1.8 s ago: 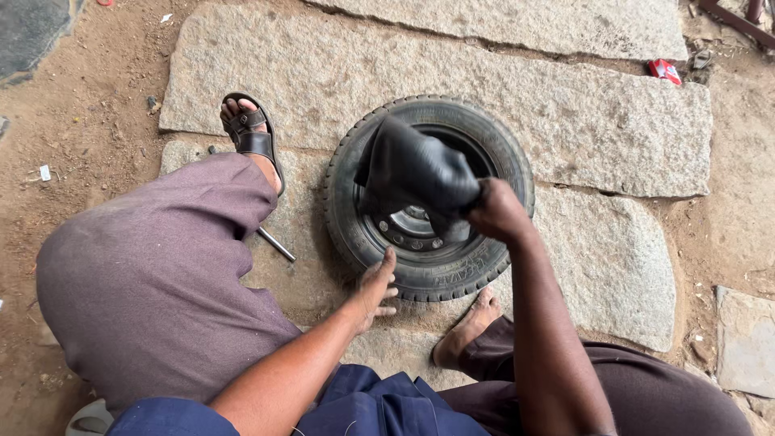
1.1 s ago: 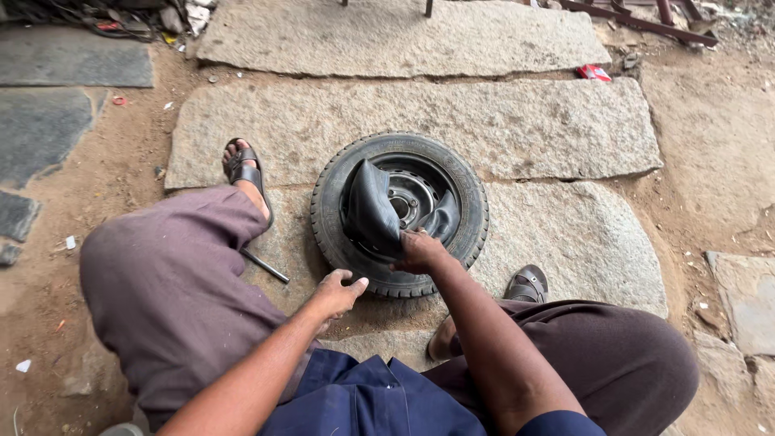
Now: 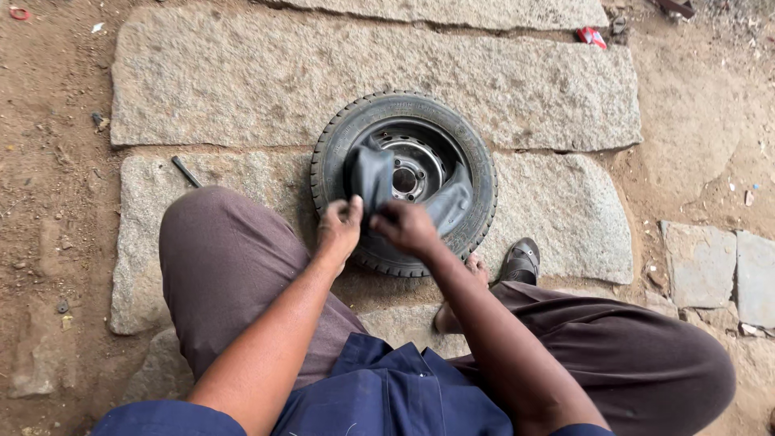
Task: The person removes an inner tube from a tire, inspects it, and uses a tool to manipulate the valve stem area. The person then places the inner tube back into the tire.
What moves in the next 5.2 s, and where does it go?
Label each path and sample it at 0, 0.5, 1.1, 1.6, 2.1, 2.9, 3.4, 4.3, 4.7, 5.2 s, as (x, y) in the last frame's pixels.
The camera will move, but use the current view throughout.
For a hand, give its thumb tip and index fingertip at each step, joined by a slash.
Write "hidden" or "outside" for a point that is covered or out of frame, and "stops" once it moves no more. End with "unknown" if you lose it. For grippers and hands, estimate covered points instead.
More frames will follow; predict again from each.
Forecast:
cut black rubber tube liner: (378, 184) (388, 205) (386, 212) (379, 203) (412, 232) (417, 243) (423, 241) (432, 262) (449, 267) (457, 259)
black inner tube with blue stripe: hidden hidden hidden hidden (401, 136) (380, 158) stops
left hand: (361, 192)/(343, 196) (378, 210)/(366, 206) (374, 215)/(343, 179) (358, 217)/(361, 199) (356, 231)/(354, 221) (369, 227)/(347, 184) (389, 222)/(396, 209) (422, 176)/(409, 143) (428, 190)/(422, 158) (429, 204)/(417, 162)
right hand: (369, 222)/(375, 217) (362, 267)/(380, 261) (358, 259)/(363, 238) (382, 228)/(386, 219) (454, 152)/(445, 142) (447, 212)/(441, 233) (450, 202)/(488, 224) (444, 184)/(477, 206) (459, 196)/(462, 215) (458, 251)/(469, 273)

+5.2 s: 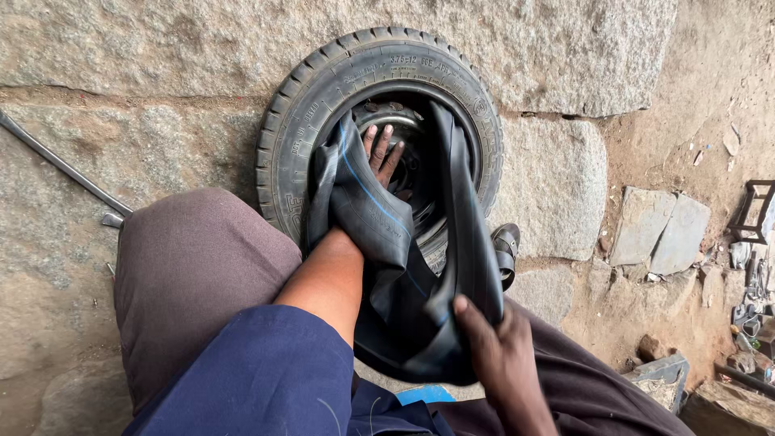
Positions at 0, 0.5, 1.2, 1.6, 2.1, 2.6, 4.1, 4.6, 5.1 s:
cut black rubber tube liner: (454, 303) (440, 277) (414, 290) (435, 269) (433, 265) (432, 273) (588, 304) (619, 312) (636, 295)
left hand: (416, 192)/(406, 134) (408, 181)/(399, 134) (406, 173)/(402, 140) (400, 170)/(396, 137) (401, 169)/(397, 137) (401, 169)/(397, 136) (371, 263)/(348, 244) (431, 292)/(411, 277) (676, 356)/(654, 301)
right hand: (459, 302)/(464, 316) (490, 247)/(469, 254) (425, 219)/(444, 247) (506, 209)/(471, 231) (449, 158)/(460, 165) (439, 185)/(463, 198) unknown

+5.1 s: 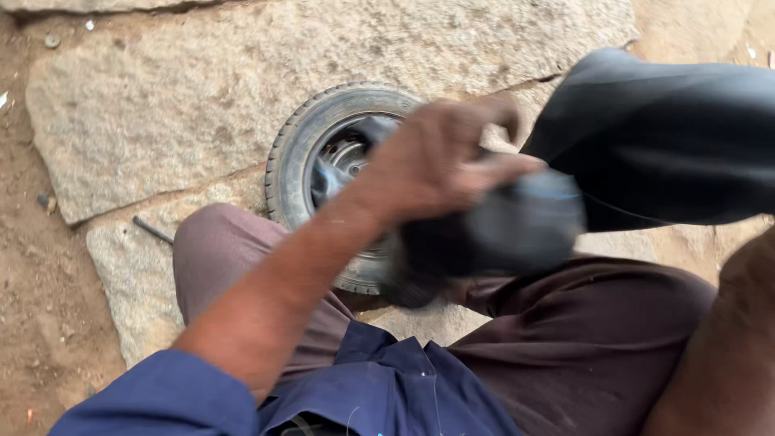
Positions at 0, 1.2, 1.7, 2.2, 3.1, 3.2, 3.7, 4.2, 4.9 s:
cut black rubber tube liner: (581, 170) outside (129, 290) (154, 273) (130, 272) stops
black inner tube with blue stripe: (351, 157) (351, 157) (351, 157) (351, 157) (391, 181) (383, 192) (377, 221) (389, 214) (389, 205)
left hand: (533, 166)/(514, 139) outside (50, 331)/(71, 331) (129, 308)/(113, 308) (373, 225)/(380, 219) (350, 240)/(356, 235) (378, 222)/(375, 223) (404, 251)/(407, 229) (401, 244)/(401, 214)

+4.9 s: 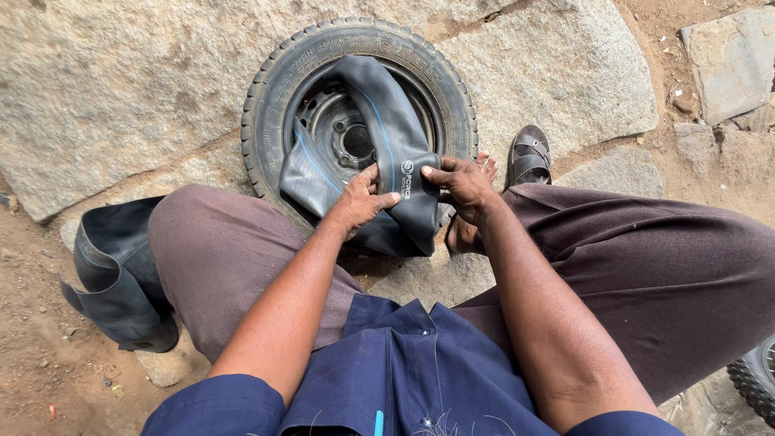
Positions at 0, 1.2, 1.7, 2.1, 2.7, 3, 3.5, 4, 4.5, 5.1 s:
black inner tube with blue stripe: (381, 163) (385, 163) (378, 170) (383, 169) (387, 172) (393, 174) (394, 179) (394, 180) (394, 171) (393, 169)
left hand: (398, 201)/(394, 168) (403, 220)/(399, 206) (389, 192)/(376, 193) (390, 183)/(386, 187) (387, 186)/(388, 190) (388, 193)/(387, 192) (388, 210)/(386, 205) (387, 213)/(386, 206) (385, 193)/(379, 187) (401, 206)/(375, 185)
right hand: (423, 169)/(420, 166) (423, 155)/(441, 126) (410, 167)/(415, 146) (423, 163)/(427, 146) (421, 169)/(421, 160) (423, 174)/(426, 165) (419, 175)/(431, 165) (424, 176)/(430, 165) (410, 187)/(420, 174) (412, 191)/(413, 180)

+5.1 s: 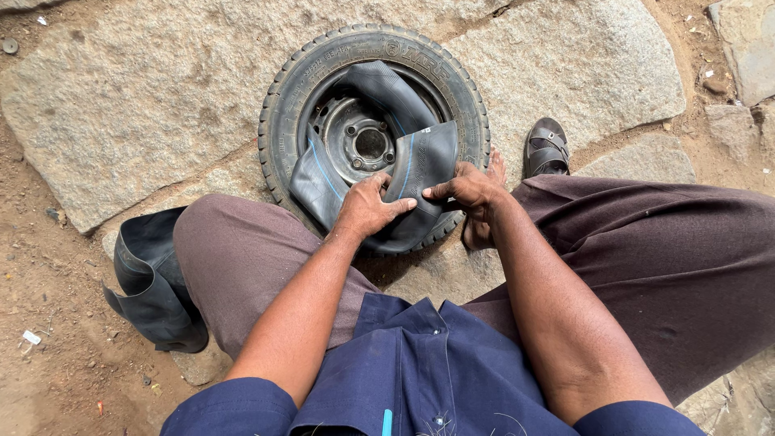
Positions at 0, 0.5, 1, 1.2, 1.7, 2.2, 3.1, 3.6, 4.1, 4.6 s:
cut black rubber tube liner: (150, 279) (150, 279) (150, 279) (150, 279) (150, 279) (150, 279) (150, 279) (150, 279) (150, 279) (168, 276)
black inner tube with blue stripe: (406, 170) (407, 168) (411, 174) (415, 176) (420, 170) (417, 174) (427, 170) (434, 165) (436, 151) (451, 138)
left hand: (415, 206)/(389, 186) (397, 181)/(392, 178) (399, 206)/(401, 195) (406, 213)/(406, 201) (379, 191)/(360, 155) (322, 181)/(322, 182) (331, 188)/(311, 189) (326, 172)/(323, 183) (312, 135)/(256, 138) (220, 251)/(201, 245)
right hand: (425, 190)/(427, 179) (426, 187)/(432, 178) (449, 146)/(451, 157) (455, 145)/(459, 141) (484, 145)/(489, 150) (484, 139)/(487, 152) (471, 125)/(471, 118) (495, 129)/(501, 126) (440, 181)/(446, 171) (456, 186)/(457, 177)

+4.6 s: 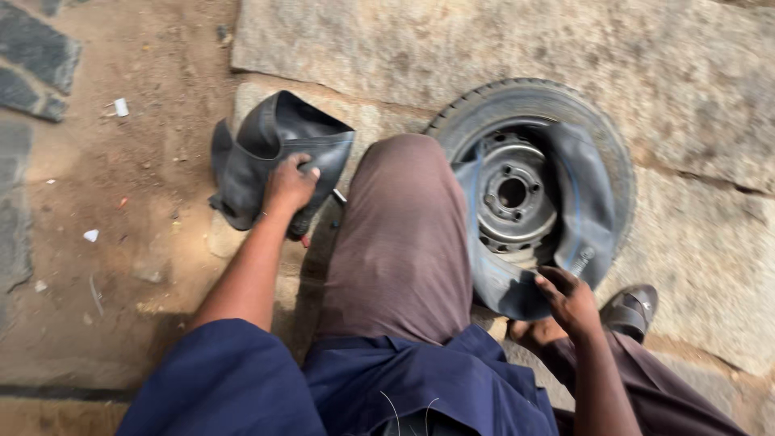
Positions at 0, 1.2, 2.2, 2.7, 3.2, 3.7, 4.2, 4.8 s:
cut black rubber tube liner: (276, 157) (258, 131) stops
black inner tube with blue stripe: (563, 236) (584, 235) (565, 231) stops
metal tire lever: hidden hidden (540, 204) (514, 171) (505, 158) (500, 157) (500, 148) (507, 113)
left hand: (317, 167)/(305, 150) (356, 215)/(351, 218) (491, 169)/(471, 104) (499, 172)/(483, 91) (502, 165)/(485, 92) (495, 170)/(486, 92) (492, 158)/(488, 85) (481, 129)/(479, 64)
right hand: (538, 278)/(541, 270) (538, 293)/(546, 285) (536, 223)/(519, 223) (516, 193)/(521, 172) (507, 180)/(508, 165) (500, 182)/(503, 163) (497, 177)/(504, 152) (514, 143)/(510, 117)

